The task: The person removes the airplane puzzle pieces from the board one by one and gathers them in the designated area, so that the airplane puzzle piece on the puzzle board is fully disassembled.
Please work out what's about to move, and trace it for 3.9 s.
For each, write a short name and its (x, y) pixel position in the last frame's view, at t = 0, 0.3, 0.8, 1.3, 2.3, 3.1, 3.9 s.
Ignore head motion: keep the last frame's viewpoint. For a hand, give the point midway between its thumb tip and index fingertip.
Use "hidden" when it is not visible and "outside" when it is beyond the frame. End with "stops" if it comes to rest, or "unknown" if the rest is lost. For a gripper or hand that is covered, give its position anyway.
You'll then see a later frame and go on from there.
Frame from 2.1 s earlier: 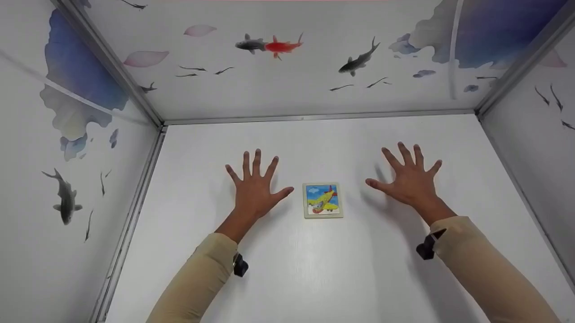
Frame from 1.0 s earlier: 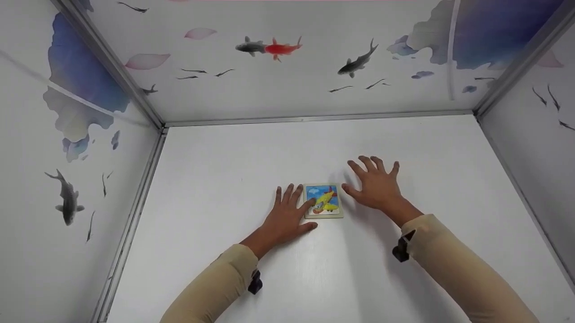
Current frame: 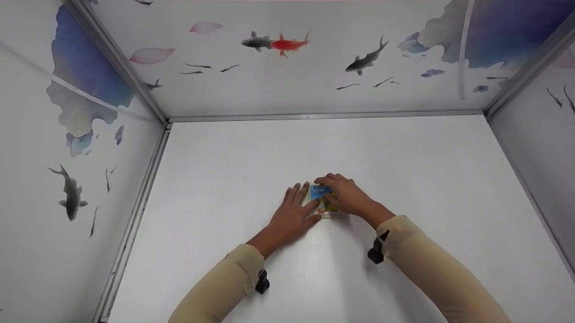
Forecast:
blue corner puzzle piece with cloud: (316, 191) (316, 191) (316, 191) (317, 192) (333, 186) (361, 183) (361, 183)
right hand: (323, 190) (319, 190) (317, 192) (317, 193) (336, 186) (364, 183) (353, 184)

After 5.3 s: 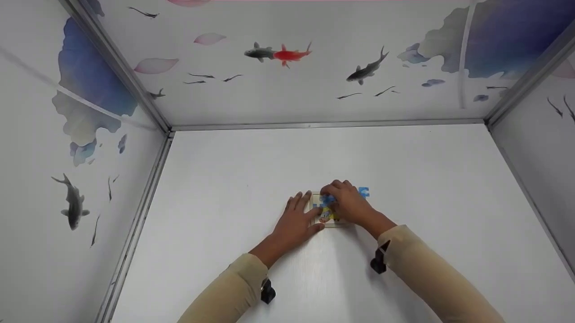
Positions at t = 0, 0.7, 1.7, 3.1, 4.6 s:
blue sky edge puzzle piece: (328, 199) (329, 199) (339, 194) (380, 191) (380, 191)
right hand: (329, 200) (329, 201) (341, 195) (382, 191) (346, 197)

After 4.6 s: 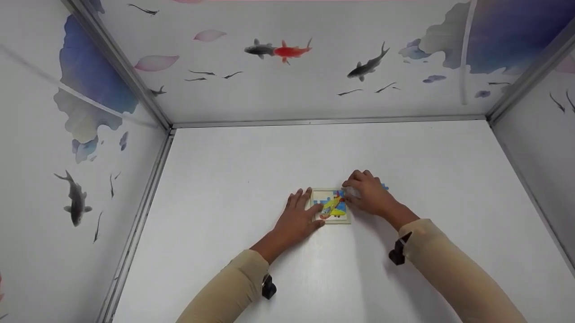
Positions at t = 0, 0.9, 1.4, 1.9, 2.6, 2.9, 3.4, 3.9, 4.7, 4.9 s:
corner puzzle piece with airplane tail: (340, 194) (339, 196) (339, 196) (340, 195) (339, 195) (339, 196) (353, 192) (378, 188) (396, 186) (397, 186)
right hand: (346, 194) (339, 198) (340, 199) (340, 197) (339, 198) (339, 195) (354, 195) (379, 189) (397, 187) (398, 187)

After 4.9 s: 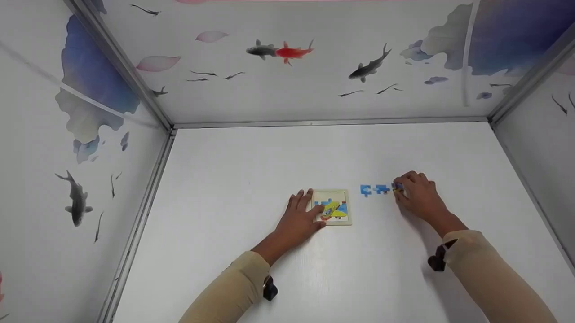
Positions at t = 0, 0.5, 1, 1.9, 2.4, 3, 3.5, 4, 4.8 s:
right hand: (399, 189) (397, 187) (396, 187) (370, 189) (340, 205) (328, 208) stops

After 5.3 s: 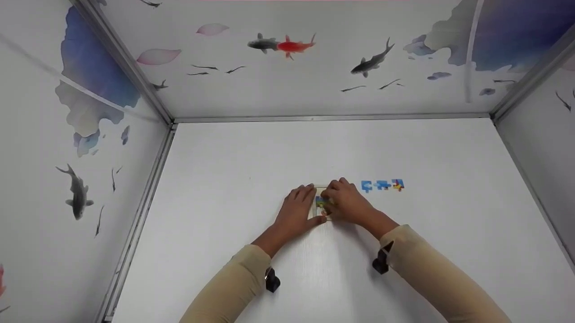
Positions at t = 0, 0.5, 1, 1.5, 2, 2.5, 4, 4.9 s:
blue and yellow wing puzzle piece: (321, 201) (322, 201) (336, 198) (362, 200) (367, 201) (367, 201) hidden hidden
right hand: (327, 203) (325, 203) (341, 203) (368, 205) (372, 207) (373, 208) (344, 204) (334, 204)

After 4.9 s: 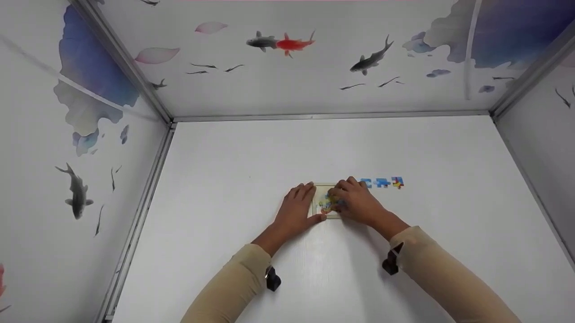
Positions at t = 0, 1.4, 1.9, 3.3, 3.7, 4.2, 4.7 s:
yellow airplane body puzzle piece: (332, 199) (333, 199) (333, 199) (334, 199) (334, 198) (360, 198) (385, 198)
right hand: (334, 202) (332, 201) (333, 201) (333, 205) (334, 200) (360, 202) (384, 205)

